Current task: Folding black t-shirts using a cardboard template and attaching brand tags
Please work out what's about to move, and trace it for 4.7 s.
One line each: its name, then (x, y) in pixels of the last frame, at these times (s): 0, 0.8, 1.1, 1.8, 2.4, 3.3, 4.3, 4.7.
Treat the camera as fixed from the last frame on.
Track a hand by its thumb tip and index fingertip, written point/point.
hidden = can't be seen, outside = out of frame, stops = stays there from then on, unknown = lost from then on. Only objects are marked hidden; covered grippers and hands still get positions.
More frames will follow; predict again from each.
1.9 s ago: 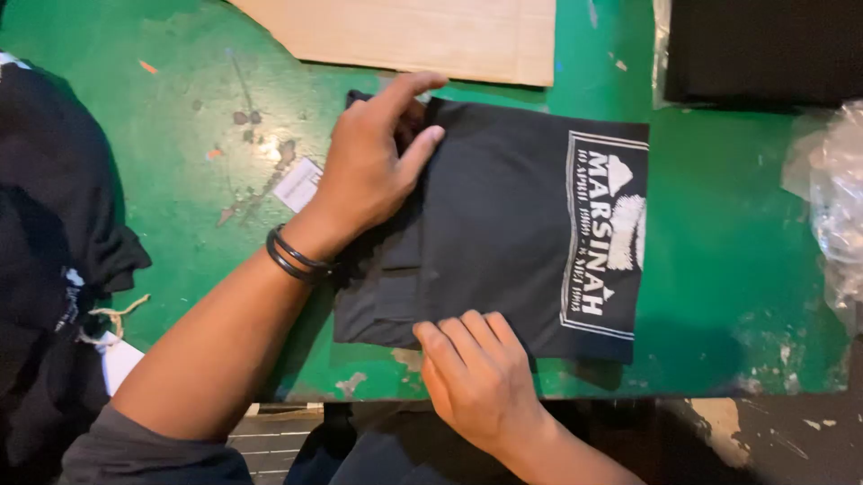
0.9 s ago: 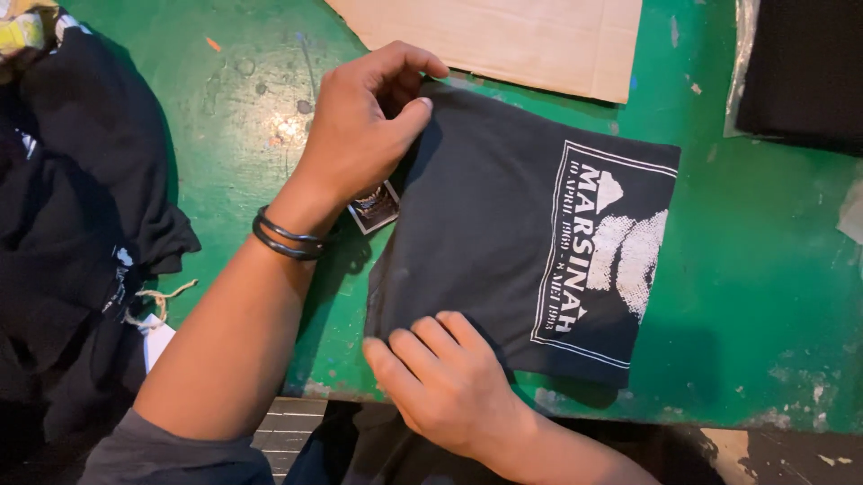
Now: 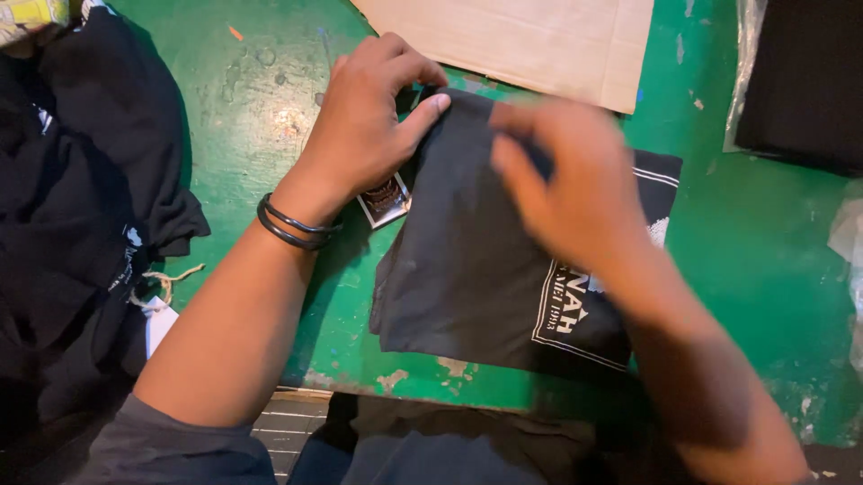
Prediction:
black t-shirt with white Marsinah portrait print: (506, 240) (516, 228) (512, 241) (520, 240) (521, 239) (522, 244) stops
left hand: (444, 100)/(444, 90) (422, 73)/(396, 70) (361, 298)/(351, 316) (384, 340)/(384, 331) (402, 356)/(406, 341) (409, 339)/(401, 337) (401, 342)/(364, 353) (379, 338)/(372, 344)
right hand: (499, 147)/(498, 121) (403, 279)/(393, 259) (383, 300)/(391, 291) (380, 295)/(387, 289) (430, 363)/(453, 356) (431, 365)/(447, 347) (440, 365)/(453, 367) (442, 365)/(446, 362)

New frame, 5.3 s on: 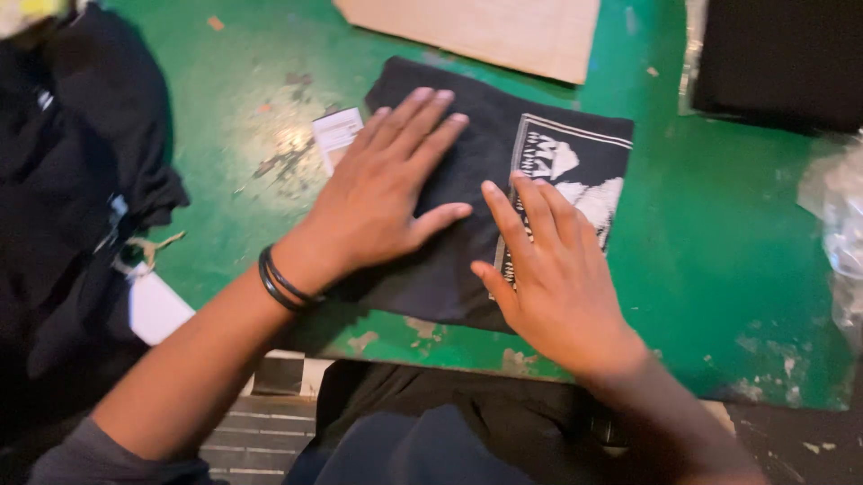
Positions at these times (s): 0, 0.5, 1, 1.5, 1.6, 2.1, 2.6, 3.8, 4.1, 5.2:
black t-shirt with white Marsinah portrait print: (479, 195) (484, 217) (484, 217) (484, 217) (484, 217) (484, 212) (490, 208) (475, 213) (474, 207) (490, 208)
left hand: (470, 210)/(463, 118) (517, 190)/(524, 94) (534, 170)/(565, 96) (609, 186)/(644, 149) (604, 186)/(643, 150) (627, 166)/(624, 158) (636, 161)/(646, 143) (619, 130)/(605, 122) (633, 126)/(621, 122) (626, 157)/(631, 153)
right hand: (473, 263)/(488, 188) (565, 219)/(604, 142) (556, 235)/(609, 166) (508, 370)/(546, 292) (538, 361)/(556, 305) (576, 282)/(596, 237) (573, 270)/(602, 227) (537, 267)/(557, 222) (536, 265)/(556, 219) (578, 328)/(600, 330)

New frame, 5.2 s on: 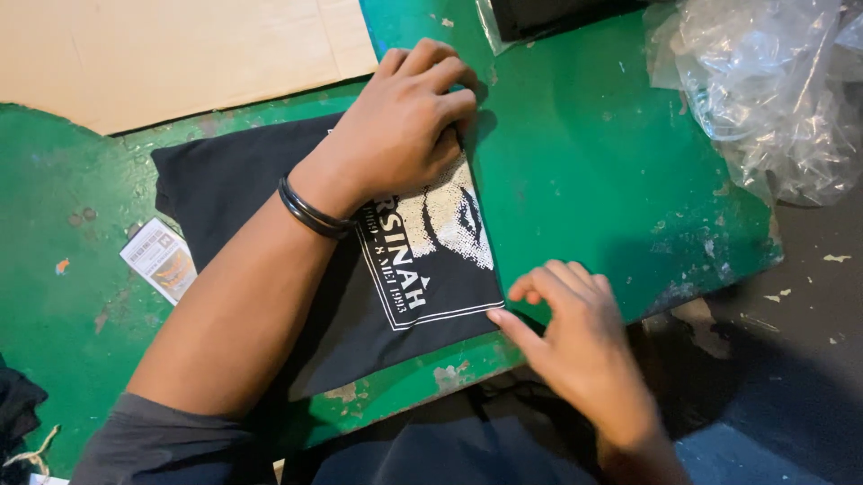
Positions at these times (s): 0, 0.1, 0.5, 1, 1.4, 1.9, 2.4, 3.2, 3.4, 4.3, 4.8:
left hand: (453, 131)/(455, 124) (455, 126)/(454, 114) (452, 137)/(460, 135) (450, 158)/(466, 155) (444, 163)/(445, 167) (457, 152)/(455, 156) (436, 195)/(462, 189) (424, 181)/(425, 181) (428, 163)/(460, 109) (438, 182)/(454, 110) (433, 159)/(483, 108)
right hand: (492, 315)/(513, 307) (513, 332)/(536, 309) (480, 250)/(501, 227) (465, 236)/(485, 220) (462, 233)/(485, 217) (462, 241)/(479, 236) (454, 232)/(472, 234) (458, 266)/(473, 262) (488, 263)/(513, 240) (448, 277)/(458, 207) (460, 262)/(487, 237)

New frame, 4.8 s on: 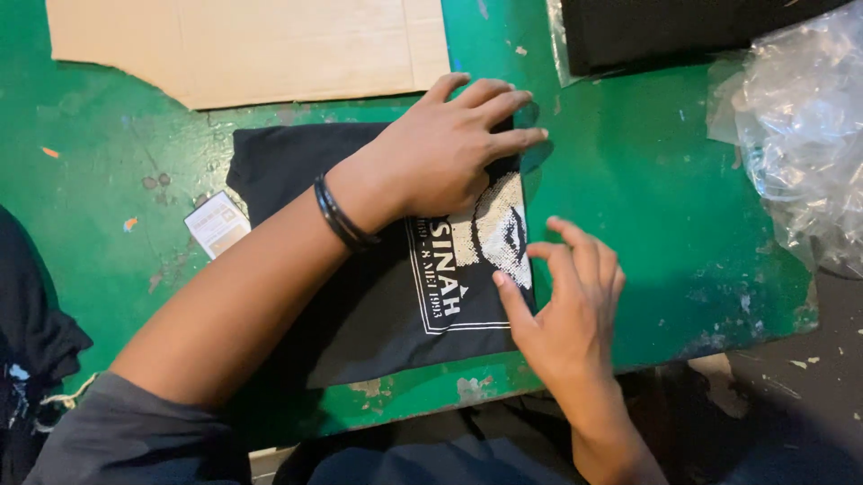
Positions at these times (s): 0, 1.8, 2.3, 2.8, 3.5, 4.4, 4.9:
black t-shirt with white Marsinah portrait print: (391, 256) outside (488, 247) (488, 298) (477, 252) (473, 243) (478, 242)
brand hang tag on string: (217, 225) (469, 99) (487, 119) (450, 102) stops
right hand: (499, 277)/(528, 258) outside (612, 360)/(607, 362) (590, 184)/(591, 135) (567, 134)/(573, 94) (492, 139)/(477, 94) (505, 133)/(489, 107)

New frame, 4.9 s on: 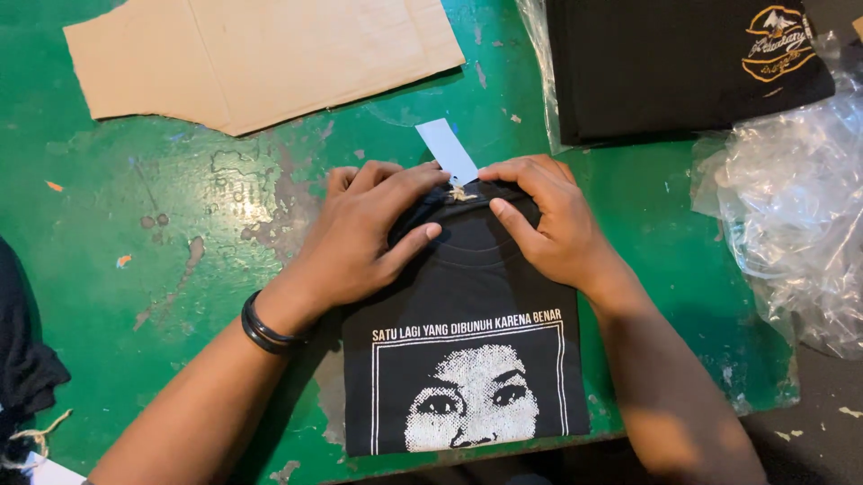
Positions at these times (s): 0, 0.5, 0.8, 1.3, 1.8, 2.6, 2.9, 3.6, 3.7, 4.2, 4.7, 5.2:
brand hang tag on string: (446, 151) (510, 207) (492, 244) (491, 248) (504, 208) (489, 219) (484, 222) (499, 214) (498, 215) (491, 197) stops
left hand: (435, 228)/(448, 178) (425, 248)/(473, 222) (424, 243)/(456, 232) (413, 227)/(421, 172) (409, 227)/(423, 175) (410, 227)/(423, 180) (410, 226)/(422, 178) (440, 249)/(426, 224) (442, 254)/(428, 232) (434, 242)/(412, 237) (368, 198)/(362, 176) (362, 185)/(351, 161)
right hand: (494, 202)/(480, 177) (551, 173)/(530, 140) (510, 213)/(514, 194) (492, 245)/(496, 209) (507, 184)/(518, 166) (492, 198)/(493, 177) (492, 195)/(502, 185) (521, 197)/(523, 191) (524, 216)/(520, 208) (538, 212)/(537, 202) (538, 183)/(532, 168) (545, 157)/(544, 158)

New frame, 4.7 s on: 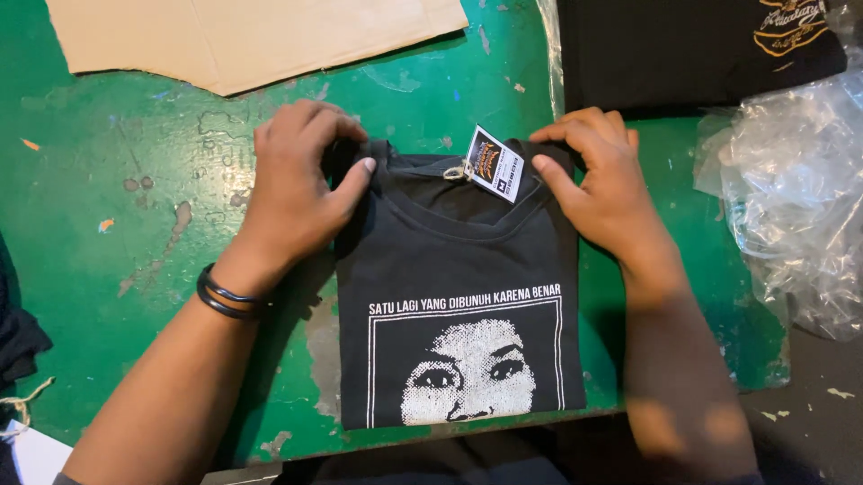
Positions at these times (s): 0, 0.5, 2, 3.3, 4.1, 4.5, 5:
brand hang tag on string: (494, 164) (494, 164) (477, 176) (457, 221) (464, 227) (465, 228) (477, 232)
left hand: (366, 166)/(360, 143) (360, 153)/(348, 127) (435, 219)/(431, 155) (433, 220)/(444, 176) (436, 222)/(442, 163) (441, 233)/(453, 171) (439, 229)/(452, 174)
right hand: (541, 158)/(536, 142) (549, 131)/(549, 132) (493, 185)/(502, 175) (485, 199)/(483, 193) (538, 165)/(527, 165) (466, 216)/(471, 196) (482, 207)/(478, 201)

